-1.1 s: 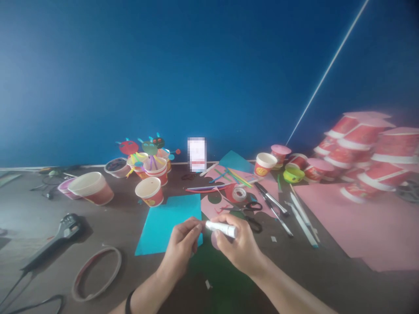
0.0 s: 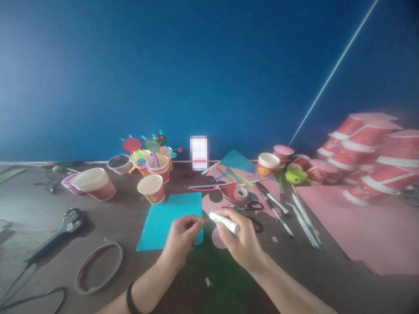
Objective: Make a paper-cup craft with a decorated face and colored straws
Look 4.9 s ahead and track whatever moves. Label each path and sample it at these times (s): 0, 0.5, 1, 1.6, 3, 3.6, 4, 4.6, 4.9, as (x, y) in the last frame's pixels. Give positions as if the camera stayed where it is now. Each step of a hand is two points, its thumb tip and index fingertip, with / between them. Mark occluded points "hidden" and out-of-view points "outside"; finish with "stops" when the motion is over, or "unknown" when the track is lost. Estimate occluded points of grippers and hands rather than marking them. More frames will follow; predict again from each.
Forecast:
white glue bottle: (225, 222) (225, 211) (221, 215) (225, 211) (215, 220) stops
small red paper piece: (204, 221) (213, 228) (213, 237) hidden hidden hidden hidden hidden hidden
left hand: (205, 219)/(205, 226) (211, 227)/(209, 234) (212, 235)/(211, 240) (224, 261)/(226, 268) (232, 291)/(227, 271) (232, 290)/(228, 267) stops
right hand: (221, 224)/(215, 213) (218, 223)/(217, 206) (215, 230)/(213, 211) (223, 222)/(215, 206) (225, 232)/(204, 219) (224, 232)/(202, 220) stops

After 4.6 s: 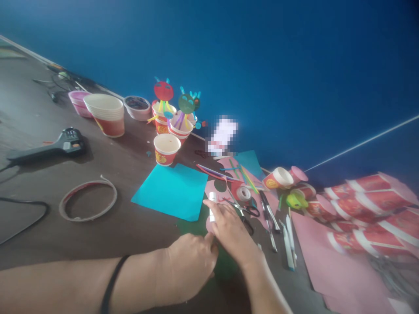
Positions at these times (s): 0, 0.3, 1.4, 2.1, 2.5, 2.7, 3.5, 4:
white glue bottle: (213, 207) (214, 206) (218, 208) (229, 205) (234, 203) (235, 199) (241, 195) (247, 197)
left hand: (212, 273)/(212, 250) (211, 272)/(212, 250) (212, 270)/(214, 250) (213, 239)/(216, 233) (202, 223)/(207, 223) (203, 222)/(207, 223) (210, 201)/(211, 199) (217, 205)/(215, 205)
right hand: (219, 219)/(203, 203) (218, 218)/(205, 201) (223, 219)/(211, 205) (229, 213)/(223, 199) (234, 210)/(229, 197) (233, 209)/(229, 192) (236, 200)/(238, 188) (241, 201)/(244, 189)

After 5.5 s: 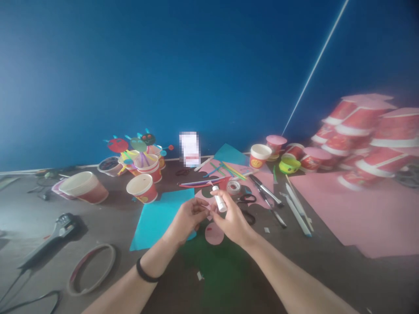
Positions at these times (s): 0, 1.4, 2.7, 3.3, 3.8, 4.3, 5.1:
left hand: (212, 210)/(208, 206) (208, 207)/(208, 211) (209, 203)/(210, 217) (209, 210)/(209, 215) (210, 211)/(210, 218) (210, 211)/(214, 212) (206, 204)/(209, 209)
right hand: (213, 211)/(212, 194) (216, 209)/(214, 191) (218, 210)/(213, 191) (220, 211)/(214, 191) (217, 211)/(214, 191) (218, 210)/(214, 191) (221, 204)/(218, 191)

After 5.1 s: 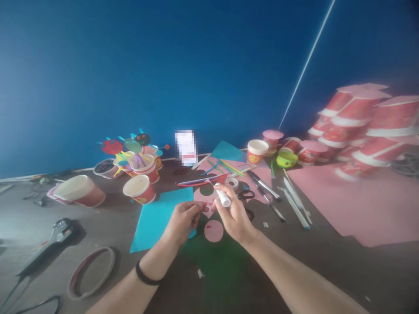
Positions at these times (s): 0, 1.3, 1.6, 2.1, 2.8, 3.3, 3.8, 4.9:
right hand: (218, 201)/(215, 189) (215, 207)/(212, 190) (215, 207)/(212, 190) (214, 207)/(212, 190) (214, 207)/(212, 189) (214, 207)/(212, 189) (214, 207)/(212, 189) (211, 209)/(211, 190)

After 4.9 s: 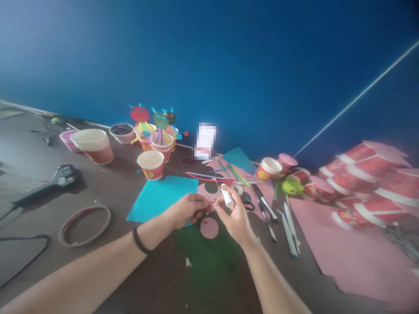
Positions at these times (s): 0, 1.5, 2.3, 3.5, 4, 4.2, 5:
left hand: (213, 205)/(211, 208) (205, 215)/(206, 219) (214, 209)/(211, 209) (212, 210)/(210, 211) (212, 208)/(210, 212) (213, 209)/(210, 212) (213, 214)/(215, 214)

